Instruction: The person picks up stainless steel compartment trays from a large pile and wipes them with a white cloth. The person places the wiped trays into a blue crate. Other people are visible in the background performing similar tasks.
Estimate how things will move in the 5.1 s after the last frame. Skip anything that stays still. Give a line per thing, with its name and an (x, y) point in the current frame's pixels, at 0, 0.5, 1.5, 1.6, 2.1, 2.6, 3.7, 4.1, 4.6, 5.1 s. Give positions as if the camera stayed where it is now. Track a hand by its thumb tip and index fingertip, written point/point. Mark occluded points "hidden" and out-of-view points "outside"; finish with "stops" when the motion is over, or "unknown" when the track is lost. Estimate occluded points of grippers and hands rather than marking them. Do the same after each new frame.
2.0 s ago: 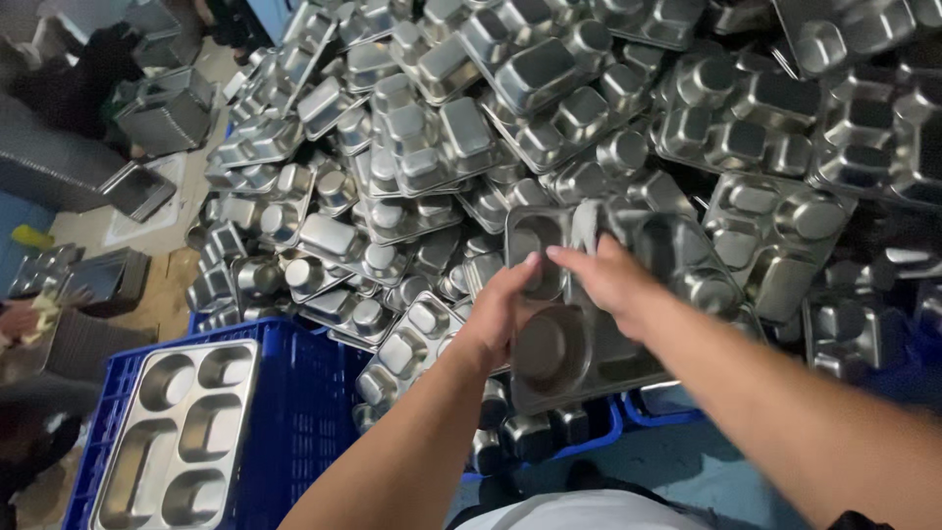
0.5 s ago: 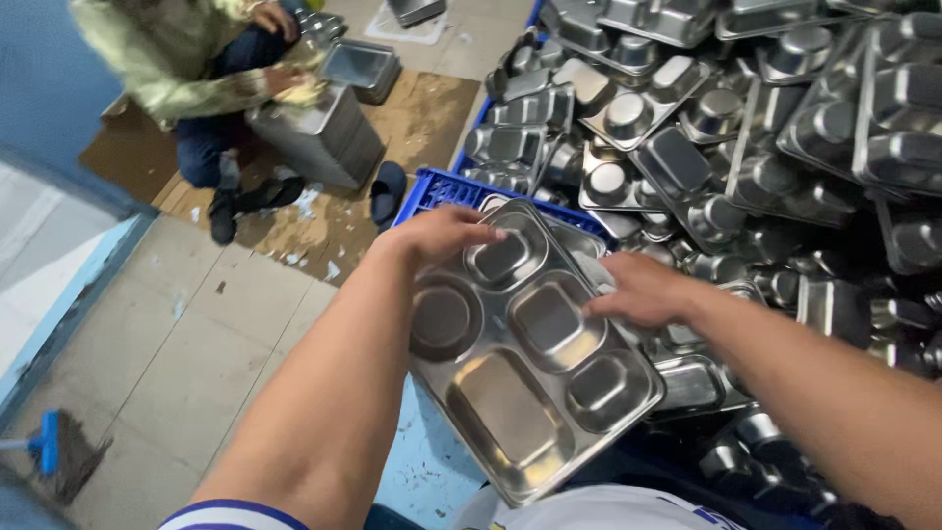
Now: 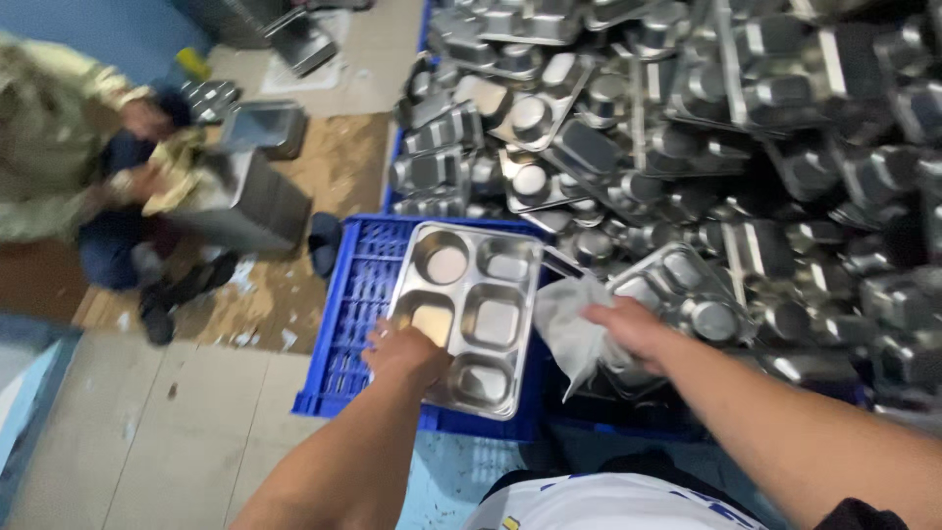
white cloth: (574, 327) (690, 337) (845, 290) (869, 283) (899, 274) (901, 254) (880, 241) (879, 206) (887, 156) (941, 60)
steel compartment tray: (465, 317) outside stops
steel compartment tray: hidden hidden (748, 249) (748, 249) (748, 249) (748, 249) (809, 189) (816, 197) (906, 196) outside
left hand: (444, 353)/(406, 330) (673, 303)/(672, 321) (850, 270)/(804, 245) (868, 284)/(838, 239) (905, 242)/(880, 253) (888, 211)/(878, 219) (869, 211)/(809, 208) (814, 179)/(762, 198) (925, 171)/(904, 169) (895, 49)/(922, 90)
right hand: (585, 312)/(581, 315) (715, 308)/(684, 308) (887, 276)/(855, 268) (902, 269)/(867, 261) (917, 250)/(884, 250) (927, 238)/(897, 246) (884, 228)/(865, 240) (882, 206)/(869, 190) (923, 154)/(880, 140) (928, 139)/(912, 86)

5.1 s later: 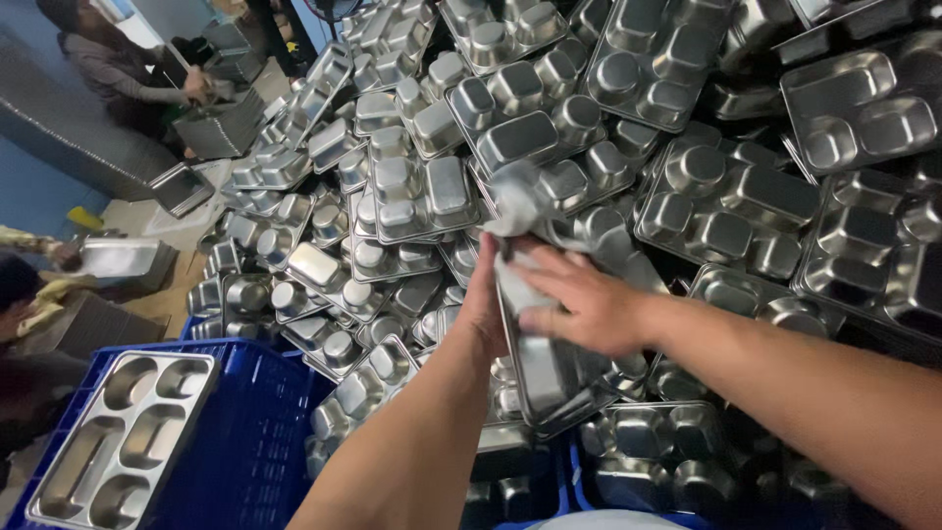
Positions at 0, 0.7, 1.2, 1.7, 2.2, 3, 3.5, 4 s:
white cloth: (527, 236) (558, 262) (565, 318) (613, 330) (701, 317) (681, 176) (741, 262) (718, 271)
steel compartment tray: (574, 324) (568, 314) (559, 266) (575, 253) (608, 274) (595, 298) (576, 241) (631, 260)
left hand: (478, 234)/(549, 250) (504, 218)/(537, 227) (478, 201)/(523, 201) (488, 197)/(535, 191) (518, 229)/(570, 225) (551, 242)/(601, 257) (422, 203)/(491, 170) (653, 349)/(675, 247)
right hand: (537, 314)/(514, 261) (564, 254)/(565, 220) (546, 334)/(566, 275) (610, 297)/(629, 269) (699, 264)/(694, 264) (648, 203)/(641, 203) (729, 193)/(679, 213) (721, 239)/(669, 264)

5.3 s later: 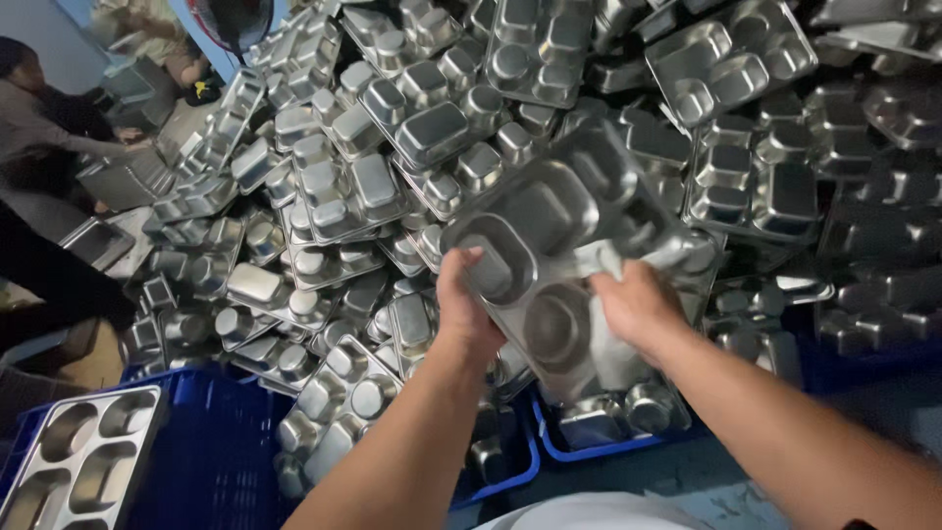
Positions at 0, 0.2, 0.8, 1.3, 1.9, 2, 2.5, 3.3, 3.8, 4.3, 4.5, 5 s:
white cloth: (618, 309) (670, 216) (649, 253) (565, 281) (524, 385) (502, 332) (546, 223) (373, 462) (406, 429) (374, 443) (383, 452) (458, 443)
steel compartment tray: (574, 258) (570, 248) (570, 313) (577, 300) (553, 292) (545, 265) (389, 426) (186, 511) outside outside outside outside
left hand: (474, 254)/(509, 243) (465, 256)/(505, 242) (487, 255)/(519, 243) (489, 238)/(514, 240) (466, 234)/(483, 239) (444, 243)/(470, 241) (344, 295)/(389, 292) (310, 478)/(261, 447) outside/(245, 495) outside/(272, 478) outside/(278, 482) (407, 422)/(420, 417)
right hand: (596, 278)/(606, 277) (665, 182)/(670, 193) (619, 233)/(625, 226) (547, 276)/(559, 318) (513, 379)/(533, 366) (529, 290)/(513, 295) (526, 258)/(533, 226) (338, 442)/(351, 441) (371, 415)/(392, 411) (345, 444)/(365, 425) (350, 446)/(366, 425) (477, 415)/(459, 413)

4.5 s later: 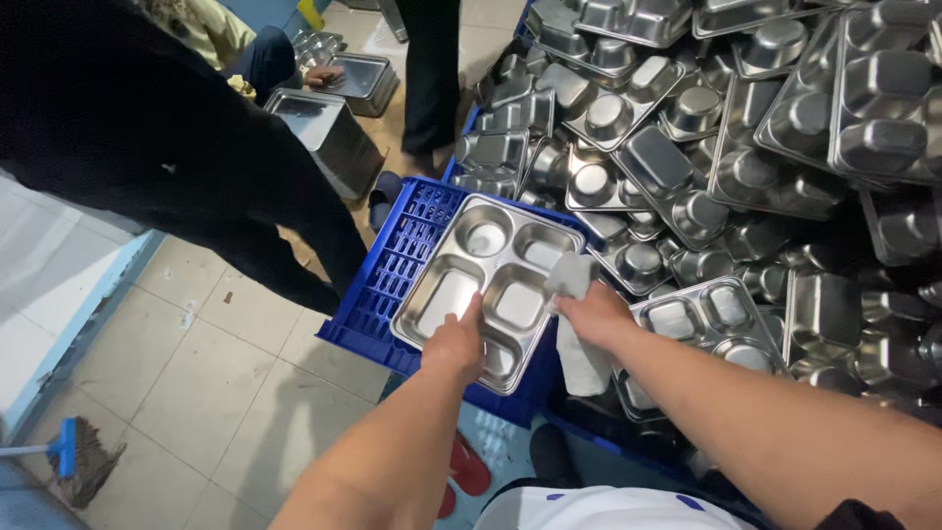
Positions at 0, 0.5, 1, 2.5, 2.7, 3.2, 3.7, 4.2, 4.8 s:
white cloth: (578, 324) (698, 357) (817, 456) outside outside outside outside outside outside
steel compartment tray: (489, 290) (736, 153) stops
left hand: (473, 345)/(474, 291) (658, 310)/(662, 314) (797, 391)/(793, 393) outside outside outside outside outside outside
right hand: (557, 300)/(568, 293) (747, 345)/(706, 333) (884, 463)/(863, 444) outside outside outside outside outside outside

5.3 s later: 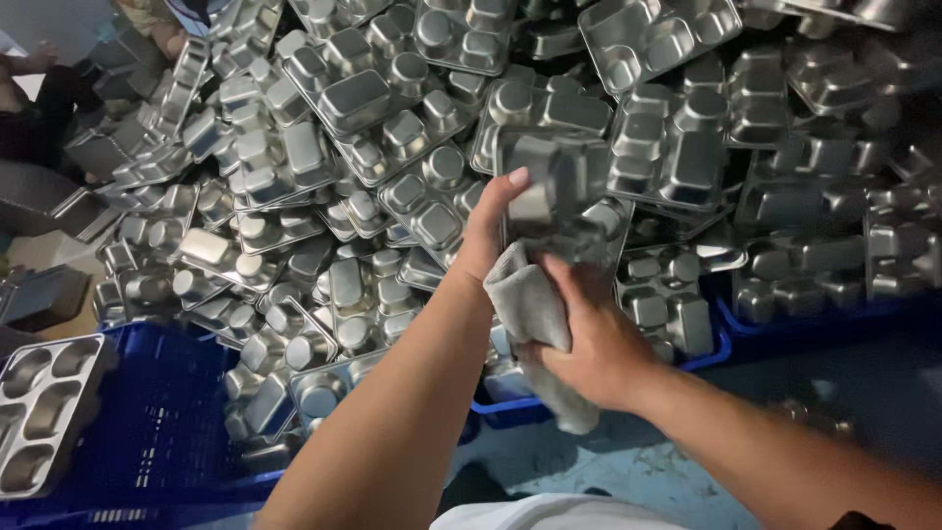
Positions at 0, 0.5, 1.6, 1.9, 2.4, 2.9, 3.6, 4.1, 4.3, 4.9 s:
white cloth: (533, 317) (557, 230) (618, 242) (609, 264) (622, 234) (552, 191) (518, 285) (565, 298) (552, 327) (551, 214)
steel compartment tray: (559, 236) (528, 231) (516, 242) (505, 255) (510, 251) (509, 272) (480, 244) (499, 208) (480, 208) (467, 225)
left hand: (516, 177)/(555, 182) (433, 171)/(466, 169) (418, 203)/(453, 198) (370, 210)/(439, 202) (390, 223)/(454, 206) (473, 244)/(513, 245) (505, 247)/(489, 169) (424, 257)/(390, 243) (398, 236)/(427, 221) (379, 243)/(409, 229)
right hand: (533, 346)/(550, 252) (584, 281)/(589, 198) (587, 212)/(593, 212) (617, 209)/(601, 225) (635, 169)/(618, 189) (547, 161)/(564, 158) (534, 209)/(499, 219) (552, 220)/(557, 225) (533, 247)/(546, 270) (549, 178)/(580, 146)

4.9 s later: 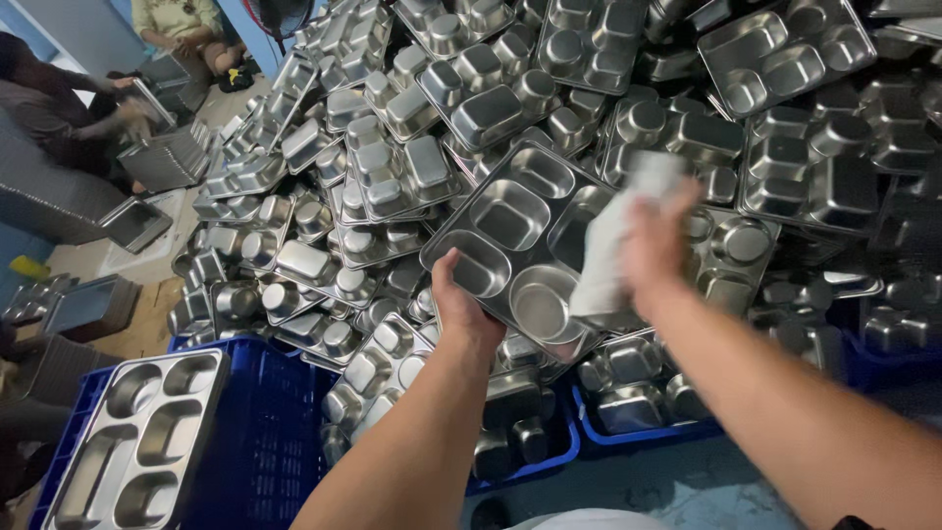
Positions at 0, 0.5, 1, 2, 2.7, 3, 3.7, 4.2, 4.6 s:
white cloth: (621, 243) (535, 344) (604, 302) (555, 339) (613, 303) (614, 304) (612, 309) (614, 297) (611, 298)
steel compartment tray: (537, 243) (561, 238) (567, 269) (584, 280) (577, 292) (578, 298) (576, 306) stops
left hand: (450, 250)/(479, 240) (456, 244)/(482, 234) (463, 251)/(502, 246) (481, 257)/(520, 255) (470, 261)/(518, 259) (472, 266)/(520, 267) stops
right hand: (625, 207)/(660, 179) (553, 294)/(543, 290) (600, 280)/(597, 263) (550, 361)/(546, 346) (608, 314)/(606, 288) (610, 318)/(612, 288) (604, 318)/(609, 292) (595, 283)/(624, 276) (593, 294)/(625, 274)

